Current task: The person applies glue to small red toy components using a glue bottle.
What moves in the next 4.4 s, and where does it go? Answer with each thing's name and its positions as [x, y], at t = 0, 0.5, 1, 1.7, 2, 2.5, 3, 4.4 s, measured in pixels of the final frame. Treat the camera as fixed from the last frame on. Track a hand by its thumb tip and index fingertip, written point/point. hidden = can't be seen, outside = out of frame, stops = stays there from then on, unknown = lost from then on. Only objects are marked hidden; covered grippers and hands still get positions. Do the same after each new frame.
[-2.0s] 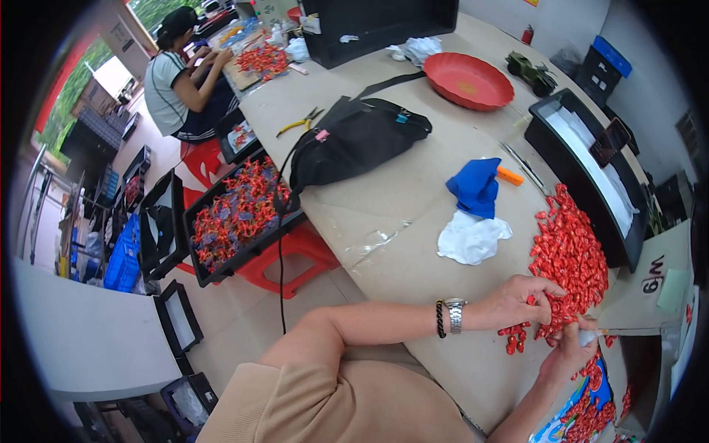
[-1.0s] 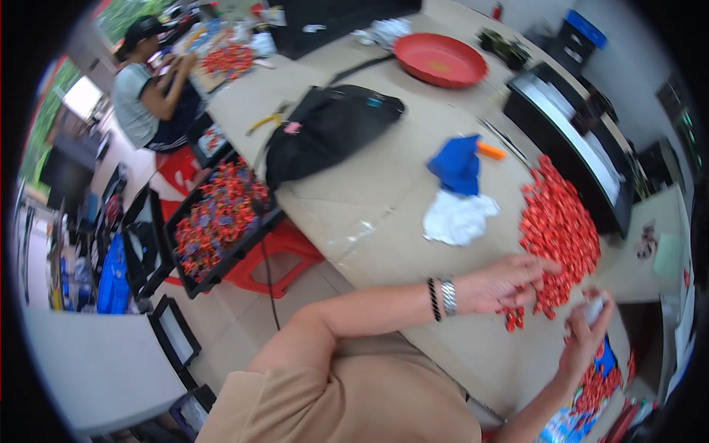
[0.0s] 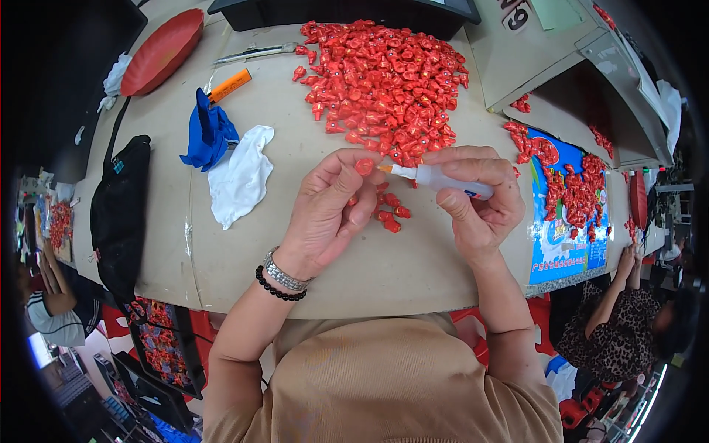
red toy component: [352, 200] [353, 202] [344, 196] [331, 186] [321, 183] [321, 185] [326, 185] [349, 203]
left hand: [351, 164]/[372, 158] [351, 162]/[375, 157] [353, 164]/[371, 161] [362, 175]/[361, 156] [362, 179]/[348, 156] [363, 180]/[346, 154] [350, 168]/[356, 158] [335, 162]/[367, 166]
right hand: [439, 194]/[453, 171] [429, 196]/[445, 173] [433, 190]/[449, 171] [437, 191]/[451, 173] [438, 193]/[449, 174] [433, 199]/[452, 173] [447, 182]/[455, 164] [450, 178]/[461, 162]

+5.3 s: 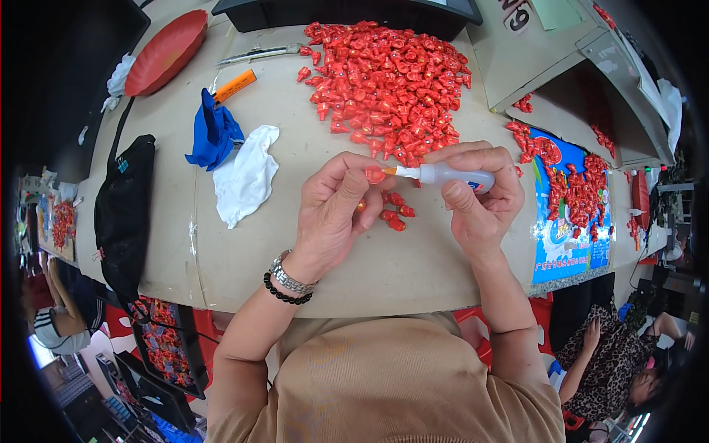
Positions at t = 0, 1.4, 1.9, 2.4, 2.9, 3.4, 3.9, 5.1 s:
small white glue bottle: [449, 177] [467, 140] [352, 241] [416, 217] [452, 137] [439, 143] [432, 165] [440, 166]
red toy component: [374, 175] [299, 125] [242, 126] [295, 125] [344, 144] [363, 157] [358, 164] [380, 179]
red toy component with gold spot: hidden [321, 247] [338, 236] [360, 224] [391, 141] [390, 153] [385, 169] [389, 175]
red toy component: [360, 206] [303, 167] [252, 157] [296, 171] [331, 184] [347, 194] [348, 198] hidden
left hand: [354, 167]/[379, 171] [276, 127]/[316, 118] [212, 121]/[252, 101] [264, 129]/[311, 118] [317, 140]/[351, 143] [342, 154]/[370, 154] [336, 156]/[364, 164] [367, 167]/[368, 179]
right hand: [447, 182]/[456, 164] [446, 157]/[455, 120] [341, 245]/[327, 233] [377, 222]/[369, 204] [407, 138]/[406, 125] [405, 146]/[408, 140] [390, 173]/[388, 154] [396, 170]/[398, 158]

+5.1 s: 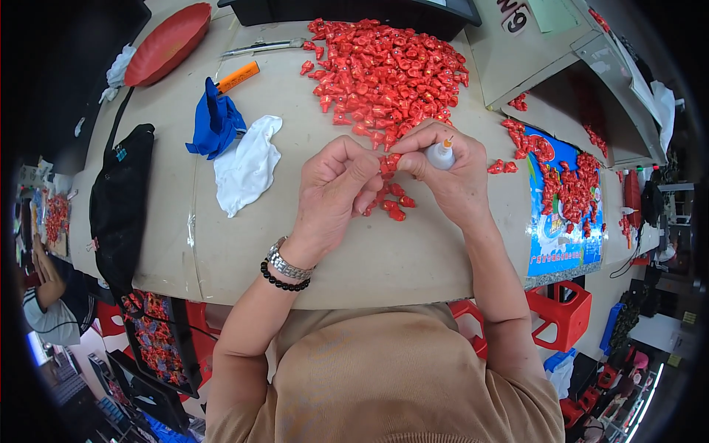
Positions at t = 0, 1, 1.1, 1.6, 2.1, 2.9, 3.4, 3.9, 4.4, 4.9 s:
small white glue bottle: [441, 155] [417, 174] [417, 174] [416, 179] [418, 177] [426, 170] [427, 174] [427, 175] [427, 176] [493, 128]
red toy component: [383, 166] [377, 166] [377, 166] [375, 169] [377, 166] [377, 168] [379, 172] [380, 174] [377, 172] [449, 169]
red toy component with gold spot: [393, 162] [383, 165] [383, 165] [382, 168] [384, 165] [387, 164] [388, 167] [387, 168] [385, 166] [456, 166]
left hand: [371, 154]/[372, 166] [365, 160]/[361, 174] [365, 161]/[360, 174] [364, 163]/[356, 176] [365, 160]/[361, 173] [376, 171]/[374, 171] [376, 175]/[375, 174] [375, 177]/[378, 176] [373, 173]/[375, 172] [352, 148]/[360, 129]
right hand: [399, 159]/[400, 147] [374, 173]/[385, 166] [374, 171]/[387, 167] [373, 174]/[387, 170] [375, 173]/[388, 166] [385, 169]/[392, 162] [384, 173]/[391, 166] [384, 177]/[391, 167] [384, 174]/[390, 165] [454, 119]/[458, 119]

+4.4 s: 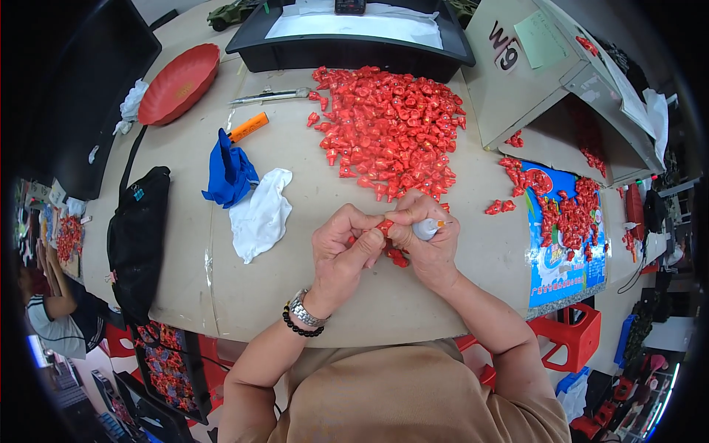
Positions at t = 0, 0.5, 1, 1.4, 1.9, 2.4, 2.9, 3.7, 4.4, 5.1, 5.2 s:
small white glue bottle: [427, 228] [486, 179] [517, 205] [478, 180] [433, 200] [425, 204] stops
red toy component: [381, 227] [449, 216] [491, 210] hidden hidden hidden hidden hidden hidden hidden hidden
red toy component with gold spot: [388, 225] [454, 214] [495, 207] hidden hidden hidden hidden hidden hidden hidden hidden
red toy component: hidden [350, 232] [357, 215] [362, 202] [355, 199] [361, 201] [363, 203] [364, 202] [358, 203] stops
left hand: [377, 229]/[379, 227] [358, 207]/[365, 187] [357, 202]/[373, 195] [340, 193]/[365, 189] [334, 191]/[355, 197] [340, 196]/[362, 197] [343, 198]/[364, 197] [346, 202]/[361, 196] [354, 210]/[352, 193] [354, 215]/[340, 197] [354, 216]/[341, 197]
right hand: [387, 229]/[393, 220] [450, 174]/[454, 173] [498, 209]/[498, 207] [460, 192]/[464, 161] [431, 209]/[438, 192] [434, 211]/[432, 198] [425, 212]/[430, 199] [438, 207]/[433, 198] [440, 208]/[435, 199] [421, 217]/[431, 200] [421, 215]/[431, 199]

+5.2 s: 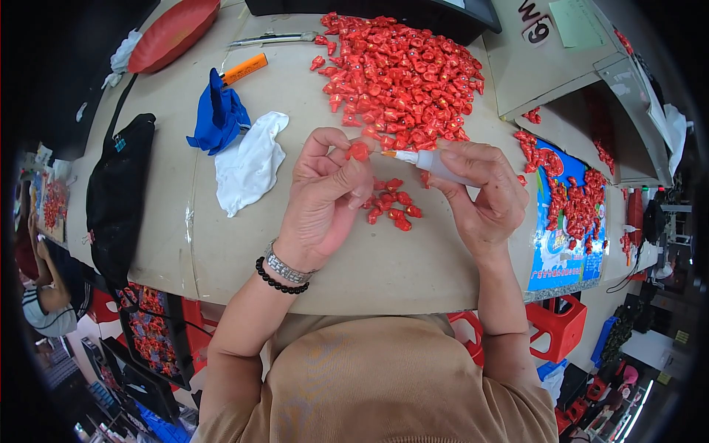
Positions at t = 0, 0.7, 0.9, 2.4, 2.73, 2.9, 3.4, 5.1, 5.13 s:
small white glue bottle: [439, 165] [439, 167] [439, 167] [441, 165] [443, 164] [442, 163] [471, 145] [457, 138] [458, 141]
red toy component: [358, 151] [367, 154] [370, 153] [360, 150] [364, 153] [365, 154] [340, 137] [360, 143] [363, 145]
left hand: [358, 166]/[344, 143] [355, 160]/[363, 143] [352, 157]/[366, 145] [338, 148]/[363, 148] [340, 150]/[365, 151] [342, 150]/[367, 151] [314, 132]/[344, 140] [336, 141]/[356, 150] [338, 142]/[357, 152]
right hand: [433, 174]/[448, 157] [437, 177]/[448, 160] [437, 178]/[450, 160] [435, 175]/[451, 157] [439, 173]/[453, 157] [433, 176]/[452, 156] [452, 160]/[469, 118] [417, 141]/[416, 123] [416, 143]/[416, 126]

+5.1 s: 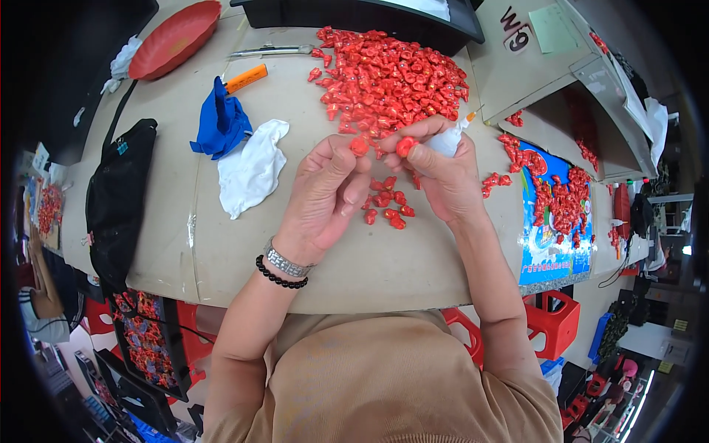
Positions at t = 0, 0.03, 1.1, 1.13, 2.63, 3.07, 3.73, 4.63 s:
small white glue bottle: [445, 140] [446, 143] [438, 163] [438, 163] [424, 177] [423, 180] [430, 170] [430, 189]
red toy component: [359, 146] [362, 148] [387, 174] [387, 175] [379, 176] [379, 180] [378, 167] [379, 170]
red toy component: [405, 146] [407, 149] [392, 169] [392, 169] [383, 175] [383, 178] [391, 161] [389, 173]
left hand: [337, 144]/[354, 153] [339, 145]/[356, 155] [379, 169]/[375, 178] [379, 169]/[375, 178] [376, 176]/[367, 182] [376, 178]/[368, 184] [376, 175]/[371, 159] [375, 176]/[374, 161]
right hand: [409, 144]/[408, 128] [409, 146]/[408, 131] [398, 168]/[399, 159] [397, 168]/[398, 159] [380, 177]/[389, 171] [380, 180]/[390, 173] [389, 169]/[397, 160] [390, 180]/[399, 169]

